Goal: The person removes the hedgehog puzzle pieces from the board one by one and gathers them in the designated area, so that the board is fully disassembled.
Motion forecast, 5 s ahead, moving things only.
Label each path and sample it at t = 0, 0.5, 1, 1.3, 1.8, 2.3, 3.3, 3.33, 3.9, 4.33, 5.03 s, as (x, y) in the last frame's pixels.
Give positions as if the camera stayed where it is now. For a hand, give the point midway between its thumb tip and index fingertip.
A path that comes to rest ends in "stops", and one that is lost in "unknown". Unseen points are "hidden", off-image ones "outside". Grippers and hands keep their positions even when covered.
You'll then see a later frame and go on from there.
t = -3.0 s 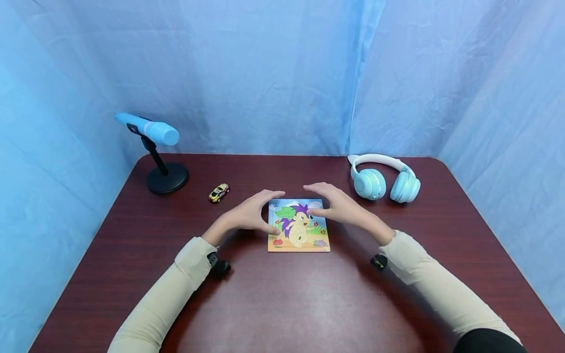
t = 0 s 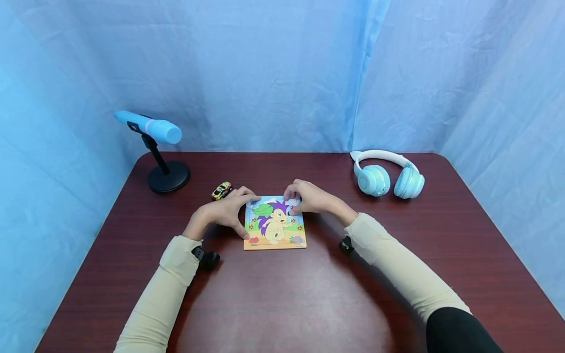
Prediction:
white and pink corner puzzle piece: (291, 204) (291, 204) (291, 204) (291, 204) (290, 204) (292, 204) (309, 202) (311, 203) (343, 208) (354, 210) (359, 211)
right hand: (292, 206) (292, 206) (291, 206) (292, 205) (291, 207) (291, 205) (313, 202) (315, 202) (347, 207) (356, 209) (362, 210)

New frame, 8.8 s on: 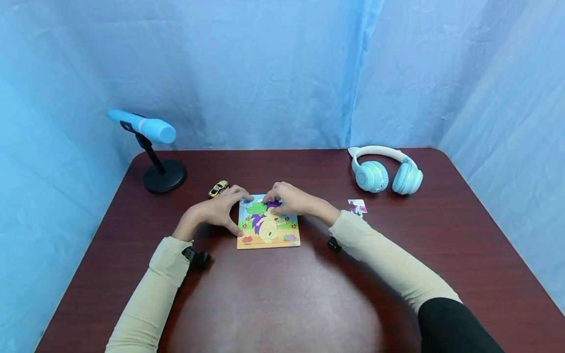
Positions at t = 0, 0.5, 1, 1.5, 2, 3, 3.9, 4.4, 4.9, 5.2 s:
purple puzzle piece with green tab: (270, 203) (269, 202) (269, 203) (269, 202) (270, 202) (270, 201) (307, 197) (325, 204) (336, 206) (337, 206)
right hand: (272, 206) (271, 205) (270, 205) (270, 204) (271, 204) (273, 204) (311, 198) (330, 204) (339, 207) (340, 207)

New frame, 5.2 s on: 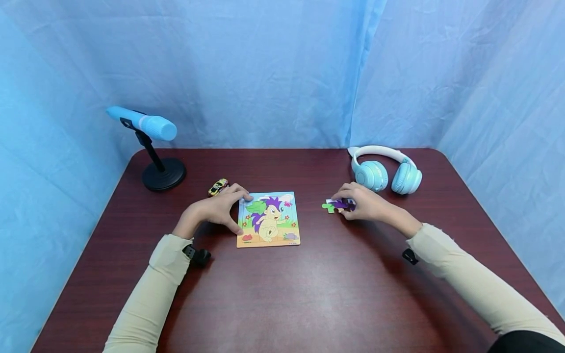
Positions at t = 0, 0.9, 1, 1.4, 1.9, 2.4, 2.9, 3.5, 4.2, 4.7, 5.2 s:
right hand: (339, 206) (340, 206) (340, 206) (340, 207) (340, 206) (325, 200) (282, 200) (259, 205) stops

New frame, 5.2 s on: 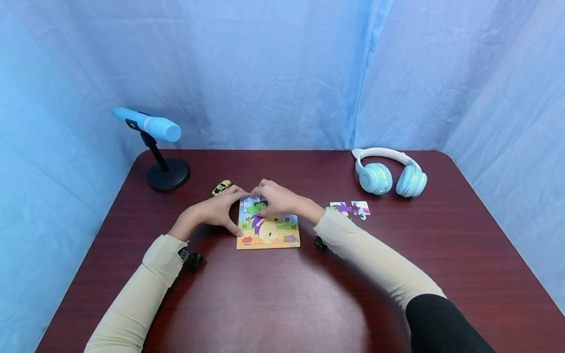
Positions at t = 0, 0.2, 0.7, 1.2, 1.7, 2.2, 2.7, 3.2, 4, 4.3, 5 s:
blue and green corner puzzle piece: (252, 205) (252, 204) (252, 204) (254, 204) (275, 204) (293, 204) (311, 207) (315, 210) stops
right hand: (258, 206) (258, 206) (258, 205) (261, 204) (279, 202) (302, 201) (317, 207) (321, 209) stops

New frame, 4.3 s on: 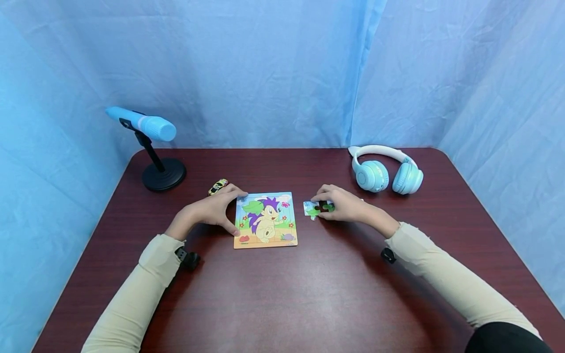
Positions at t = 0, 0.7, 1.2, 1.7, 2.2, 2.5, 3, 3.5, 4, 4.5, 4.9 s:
right hand: (318, 208) (318, 208) (308, 208) (287, 212) (280, 219) stops

